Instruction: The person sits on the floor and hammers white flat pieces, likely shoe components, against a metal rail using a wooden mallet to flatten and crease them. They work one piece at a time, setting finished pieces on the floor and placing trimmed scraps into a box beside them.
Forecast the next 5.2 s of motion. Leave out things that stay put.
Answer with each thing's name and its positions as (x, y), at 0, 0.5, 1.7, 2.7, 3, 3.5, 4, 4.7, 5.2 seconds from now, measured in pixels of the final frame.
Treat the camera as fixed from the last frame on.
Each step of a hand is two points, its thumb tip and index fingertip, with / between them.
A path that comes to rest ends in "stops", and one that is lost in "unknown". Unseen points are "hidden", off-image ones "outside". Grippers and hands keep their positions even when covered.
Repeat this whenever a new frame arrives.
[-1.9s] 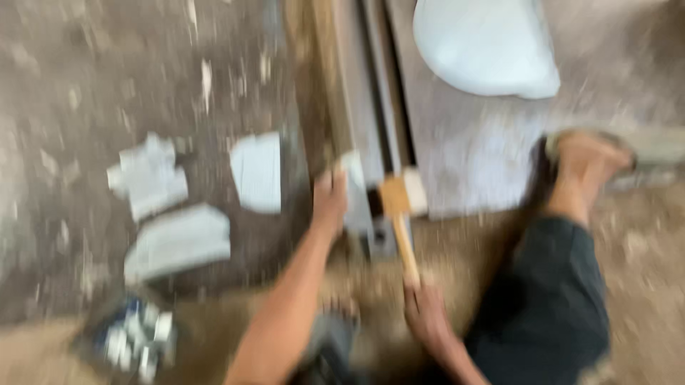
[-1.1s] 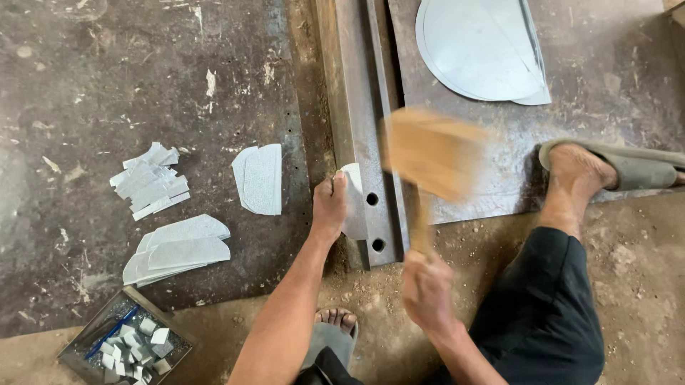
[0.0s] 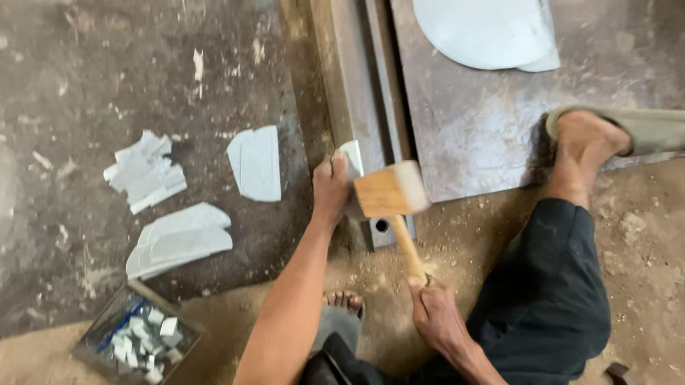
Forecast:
wooden mallet: (391, 191) (467, 225) (472, 129) (443, 176) (449, 186) (416, 186) (401, 176) (423, 131) (452, 120)
left hand: (339, 154)/(346, 167) (340, 154)/(344, 172) (342, 155)/(344, 169) (351, 149)/(345, 140) (347, 154)/(349, 139) (349, 147)/(347, 132) (354, 152)/(350, 134) (353, 149)/(349, 128) (351, 147)/(348, 127)
right hand: (428, 284)/(424, 305) (425, 299)/(425, 324) (431, 238)/(418, 257) (416, 256)/(415, 269) (410, 259)/(407, 276) (415, 274)/(411, 297) (428, 256)/(420, 276) (430, 213)/(424, 238) (437, 201)/(427, 219)

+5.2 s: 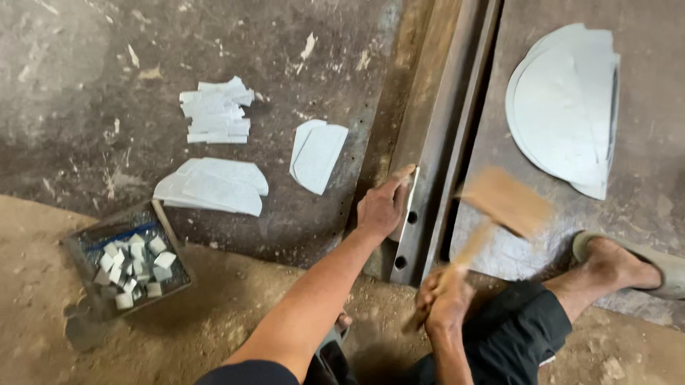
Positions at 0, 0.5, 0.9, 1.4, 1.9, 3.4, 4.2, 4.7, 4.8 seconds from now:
wooden mallet: (505, 203) (551, 227) (484, 241) (497, 265) (502, 235) (430, 249) (429, 243) (442, 195) (472, 202)
small half-round pale sheet piece: (407, 203) (408, 202) (408, 204) (408, 201) (408, 202) (404, 198) (391, 209) stops
left hand: (406, 183)/(413, 164) (406, 184)/(410, 164) (403, 185)/(405, 165) (401, 185)/(401, 165) (402, 186)/(408, 166) (403, 215)/(410, 213) (392, 189)/(393, 193) (390, 189)/(386, 198) (393, 188)/(392, 195)
right hand: (457, 267)/(441, 280) (466, 283)/(447, 287) (450, 315)/(431, 323) (440, 325)/(422, 346) (456, 301)/(435, 312) (417, 293)/(406, 315) (408, 320)/(401, 343) (431, 289)/(421, 302) (431, 295)/(418, 310)

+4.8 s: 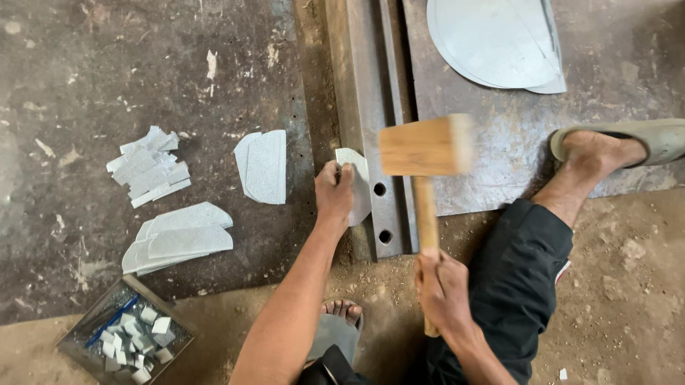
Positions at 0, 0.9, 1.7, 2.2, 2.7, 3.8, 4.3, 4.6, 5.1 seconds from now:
wooden mallet: (424, 148) (413, 195) (415, 172) (435, 135) (394, 195) (407, 183) (536, 175) (498, 152) (532, 147)
right hand: (419, 253)/(413, 271) (420, 287)/(422, 317) (427, 266)/(420, 287) (425, 246)/(417, 268) (425, 292)/(422, 314) (422, 287)/(421, 304) (440, 262)/(427, 278) (438, 255)/(426, 272) (439, 241)/(428, 257)

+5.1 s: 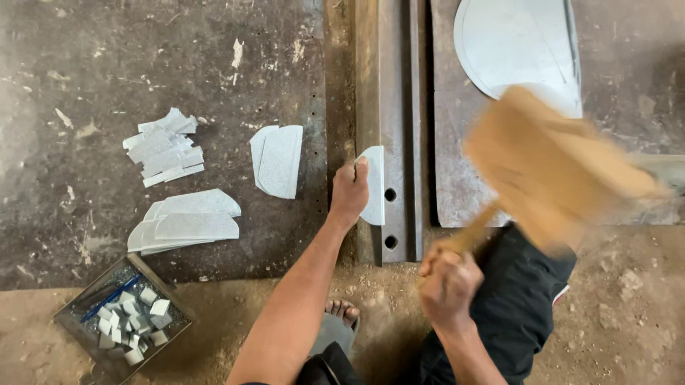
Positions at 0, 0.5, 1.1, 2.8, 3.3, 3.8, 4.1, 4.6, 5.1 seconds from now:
wooden mallet: (551, 171) (411, 212) (421, 201) (419, 208) (426, 211) (409, 201) (412, 194) (617, 159) (459, 161)
small half-round pale sheet piece: (372, 186) (341, 211) (184, 258) hidden hidden (192, 242) stops
small half-round pale sheet piece: (280, 161) (280, 161) (280, 161) hidden (341, 192) (370, 197) stops
left hand: (364, 160)/(360, 183) (330, 195)/(330, 186) (175, 255)/(130, 250) unknown
right hand: (448, 254)/(435, 268) (411, 293)/(413, 318) (417, 281)/(410, 310) (410, 280)/(419, 306) (428, 287)/(426, 315) (404, 288)/(402, 298) (415, 280)/(414, 303) (466, 262)/(444, 265) (425, 262)/(421, 275)

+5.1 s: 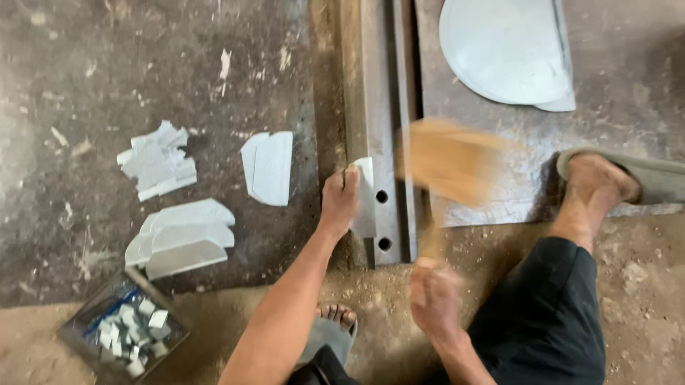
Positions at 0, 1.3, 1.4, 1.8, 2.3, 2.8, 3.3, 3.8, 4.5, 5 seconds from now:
wooden mallet: (452, 163) (462, 249) (418, 219) (452, 195) (514, 189) (424, 160) (424, 194) (493, 229) (409, 213) (501, 180)
small half-round pale sheet piece: (364, 198) (363, 200) (363, 198) (365, 199) (363, 199) (364, 197) (374, 185) (372, 186) (365, 178) (367, 185)
left hand: (354, 167)/(358, 186) (352, 169)/(354, 180) (352, 170)/(356, 180) (354, 171)/(357, 184) (354, 168)/(355, 181) (357, 169)/(353, 170) (373, 168)/(365, 156) (366, 166)/(364, 154) (362, 162)/(360, 144) (361, 167)/(360, 149)
right hand: (422, 268)/(419, 281) (435, 326)/(422, 341) (430, 322)/(418, 338) (432, 303)/(421, 322) (438, 276)/(423, 290) (422, 260)/(416, 285) (420, 299)/(410, 319) (429, 306)/(420, 321) (423, 293)/(414, 316) (447, 266)/(424, 280)

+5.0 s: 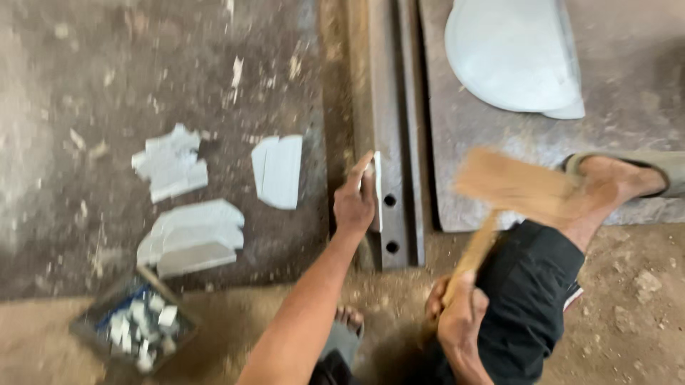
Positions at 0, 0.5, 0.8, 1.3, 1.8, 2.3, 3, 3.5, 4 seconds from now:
wooden mallet: (514, 186) (419, 164) (421, 163) (497, 165) (460, 185) (427, 214) (428, 226) (423, 221) (417, 215)
small half-round pale sheet piece: (376, 191) (372, 191) (373, 190) (372, 191) (375, 191) (375, 189) (374, 192) (390, 197) (369, 196)
left hand: (370, 173)/(368, 154) (366, 172)/(366, 153) (366, 172)/(366, 153) (364, 172)/(364, 153) (366, 177)/(362, 154) (362, 176)/(358, 157) (362, 177)/(360, 157) (391, 195)/(385, 198) (361, 176)/(365, 182)
right hand: (458, 274)/(435, 289) (434, 249)/(424, 266) (436, 240)/(427, 258) (461, 236)/(444, 254) (448, 270)/(435, 289) (441, 293)/(432, 322) (437, 299)/(437, 331) (430, 293)/(424, 324) (419, 298)/(418, 318)

